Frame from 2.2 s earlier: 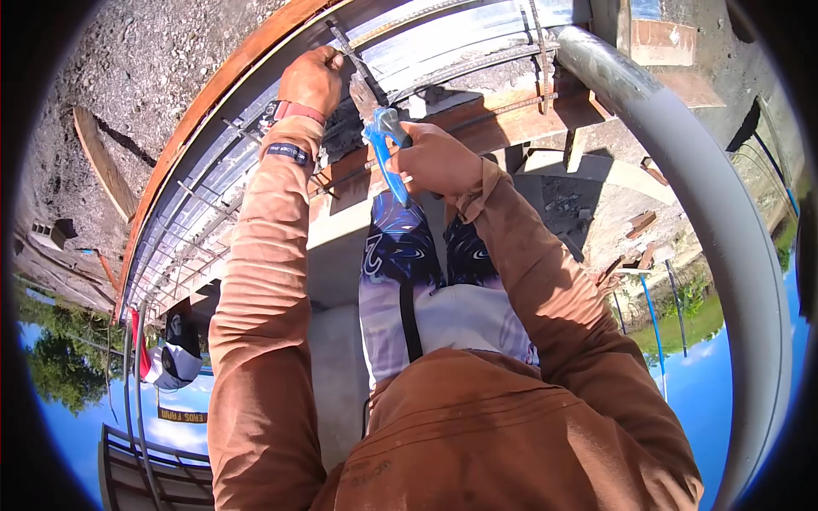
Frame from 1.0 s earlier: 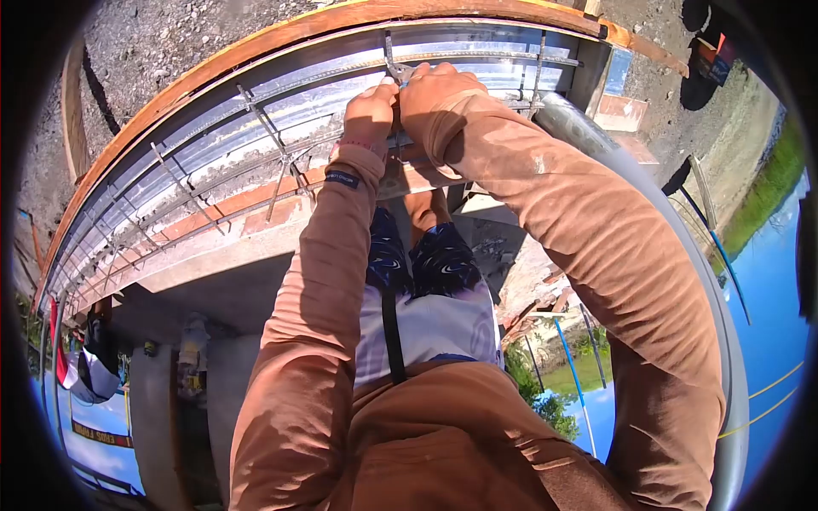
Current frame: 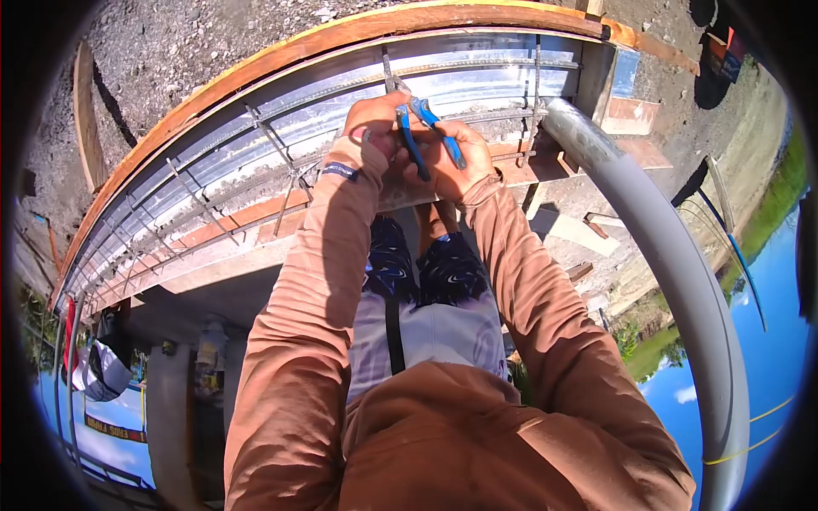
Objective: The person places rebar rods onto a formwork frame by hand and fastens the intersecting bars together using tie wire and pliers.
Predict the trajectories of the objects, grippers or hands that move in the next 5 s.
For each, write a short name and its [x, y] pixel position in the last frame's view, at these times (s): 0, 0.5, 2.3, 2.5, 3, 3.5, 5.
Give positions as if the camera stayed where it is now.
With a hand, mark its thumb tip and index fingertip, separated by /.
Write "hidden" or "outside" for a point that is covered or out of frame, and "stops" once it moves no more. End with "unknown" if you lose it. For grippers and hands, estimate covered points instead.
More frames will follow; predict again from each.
blue-handled pliers: [414, 115] [415, 103] [412, 109] [415, 102] [450, 219] [435, 259] [430, 272]
left hand: [405, 91]/[407, 105] [358, 100]/[366, 107] [371, 73]/[381, 70] [374, 78]/[386, 71] [391, 92]/[382, 73] [397, 79]/[384, 77] [236, 252]/[235, 252]
right hand: [442, 122]/[404, 126] [422, 153]/[429, 140] [420, 147]/[418, 132] [443, 124]/[451, 96] [461, 240]/[451, 221] [457, 281]/[433, 268] [439, 291]/[428, 282]

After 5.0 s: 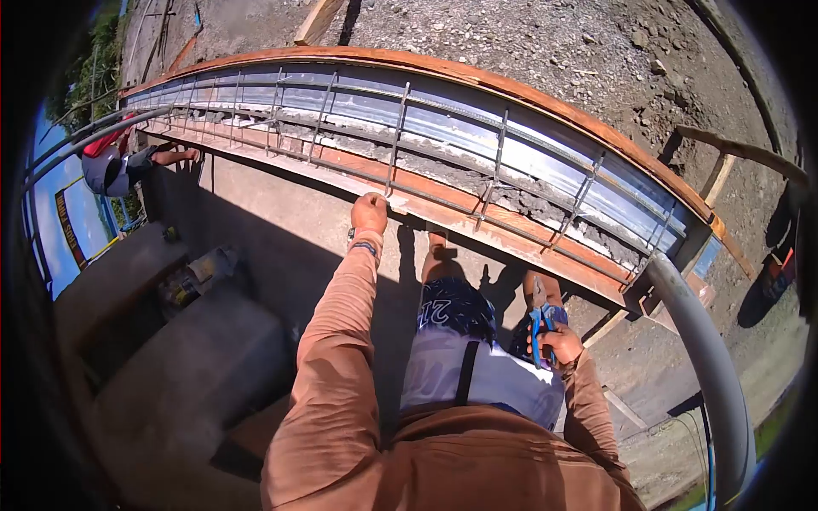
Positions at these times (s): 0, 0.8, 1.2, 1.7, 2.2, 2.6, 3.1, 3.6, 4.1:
blue-handled pliers: [542, 319] [417, 280] [417, 276] [405, 267] [392, 261] [399, 258] [397, 254] [405, 264] [487, 292]
short piece of tie wire: hidden hidden [370, 154] [395, 204] [396, 218] [391, 233] [392, 219] [427, 154] [439, 264]
left hand: [384, 197]/[380, 197] [362, 162]/[358, 160] [369, 156]/[368, 157] [396, 196]/[399, 192] [391, 223]/[393, 213] [392, 239]/[396, 232] [391, 233]/[393, 230] [423, 158]/[427, 154] [422, 259]/[428, 253]
right hand: [540, 338]/[532, 328] [404, 300]/[403, 298] [408, 295]/[409, 283] [396, 297]/[393, 282] [390, 289]/[385, 277] [392, 285]/[390, 267] [387, 271]/[392, 262] [387, 288]/[385, 277] [462, 301]/[477, 297]

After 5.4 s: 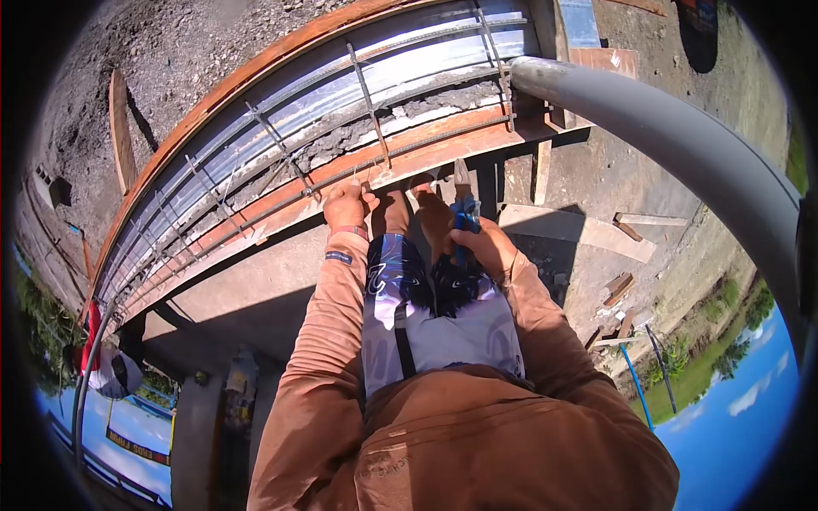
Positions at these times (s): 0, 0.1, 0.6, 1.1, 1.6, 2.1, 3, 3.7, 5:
blue-handled pliers: [464, 208] [464, 221] [440, 189] [429, 163] [434, 165] [423, 175] [411, 163] [400, 171] [388, 160]
short piece of tie wire: [355, 178] [361, 166] [375, 165] [386, 164] [389, 156] [389, 159] [384, 157] stops
left hand: [357, 182]/[362, 184] [357, 167]/[362, 168] [378, 159]/[377, 159] [381, 167]/[380, 169] [384, 159]/[385, 164] [385, 157]/[385, 162] [416, 174]/[411, 172] [404, 171]/[408, 176] [395, 167]/[406, 164]
right hand: [454, 234]/[450, 229] [455, 243]/[451, 236] [449, 209]/[454, 195] [455, 182]/[460, 167] [455, 180]/[454, 169] [440, 193]/[443, 193] [415, 166]/[419, 173] [412, 175]/[410, 194] [406, 178]/[411, 144]

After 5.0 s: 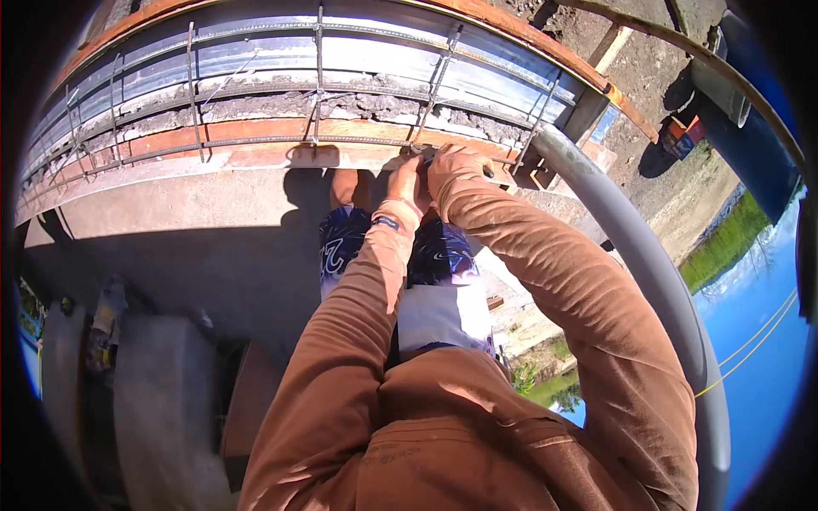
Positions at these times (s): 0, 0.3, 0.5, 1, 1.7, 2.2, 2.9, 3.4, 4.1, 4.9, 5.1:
blue-handled pliers: [426, 153] [434, 204] [432, 189] [438, 185] [432, 165] [434, 187] [436, 185] [427, 162] [447, 243] [457, 249] [467, 246]
short piece of tie wire: [412, 146] [411, 150] [415, 145] [420, 146] [416, 145] [426, 148] [428, 147] [415, 146] [398, 141] [412, 146] [412, 146]
left hand: [420, 160]/[427, 161] [421, 173]/[427, 182] [423, 175]/[428, 182] [425, 167]/[420, 169] [392, 174]/[395, 179] [400, 167]/[400, 172] [390, 146]/[392, 142] [395, 142]/[403, 136] [400, 149]/[394, 147] [415, 154]/[404, 135] [381, 157]/[372, 148]
right hand: [437, 179]/[453, 151] [439, 207]/[429, 211] [439, 200]/[417, 202] [446, 190]/[426, 190] [447, 184]/[454, 167] [440, 199]/[419, 198] [441, 195]/[423, 191] [440, 190]/[441, 181] [451, 262]/[441, 251] [464, 268]/[452, 258] [469, 266]/[459, 257]

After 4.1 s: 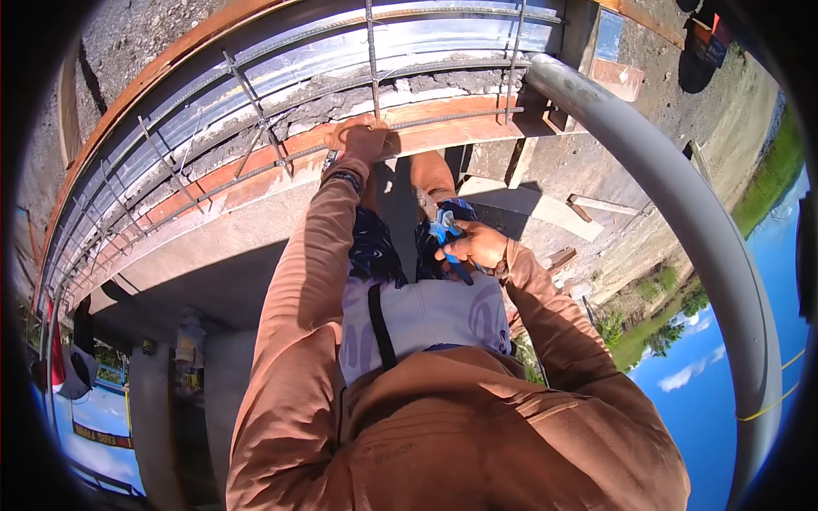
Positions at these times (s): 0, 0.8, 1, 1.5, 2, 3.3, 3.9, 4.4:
blue-handled pliers: [442, 226] [459, 229] [468, 224] [404, 241] [401, 229] [496, 162] [499, 164] [523, 173]
short piece of tie wire: hidden hidden hidden [190, 134] [201, 181] [463, 162] [467, 141] [477, 77]
left hand: [383, 135]/[379, 134] [384, 140]/[368, 124] [343, 158]/[333, 152] [180, 158]/[173, 157] [191, 175]/[192, 172] [443, 161]/[453, 163] [480, 157]/[484, 154] [480, 79]/[480, 79]
right hand: [447, 248]/[440, 236] [470, 249]/[457, 239] [476, 247]/[464, 237] [409, 240]/[401, 247] [391, 246]/[396, 232] [474, 185]/[476, 175] [503, 175]/[511, 162] [515, 189]/[515, 179]

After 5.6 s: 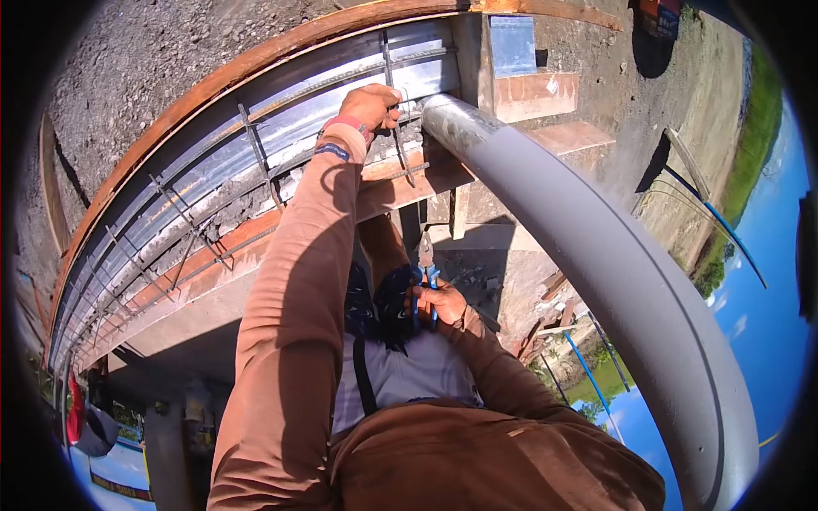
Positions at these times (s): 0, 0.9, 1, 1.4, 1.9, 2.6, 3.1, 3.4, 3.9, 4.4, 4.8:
blue-handled pliers: [427, 273] [433, 264] [435, 262] [432, 266] [435, 195] [425, 186] [398, 161] [380, 157] [404, 165] [394, 163] [394, 153]
short piece of tie wire: [404, 97] [354, 117] [355, 113] [384, 120] [390, 127] [391, 131] [387, 125] [386, 124] [388, 128] [391, 125] [392, 132]
left hand: [397, 95]/[401, 98] [348, 112]/[350, 113] [348, 110]/[350, 111] [370, 106]/[375, 105] [381, 126]/[384, 123] [382, 137]/[384, 132] [388, 155]/[389, 151] [391, 161]/[395, 157] [396, 150]/[401, 146] [389, 146]/[399, 140] [388, 165]/[395, 162]
right hand: [418, 291]/[415, 282] [426, 278]/[422, 274] [429, 277]/[424, 273] [426, 283]/[421, 273] [441, 226]/[437, 199] [436, 215]/[426, 199] [409, 188]/[392, 178] [389, 173]/[380, 171] [413, 188]/[405, 191] [399, 170]/[386, 178] [402, 168]/[433, 150]

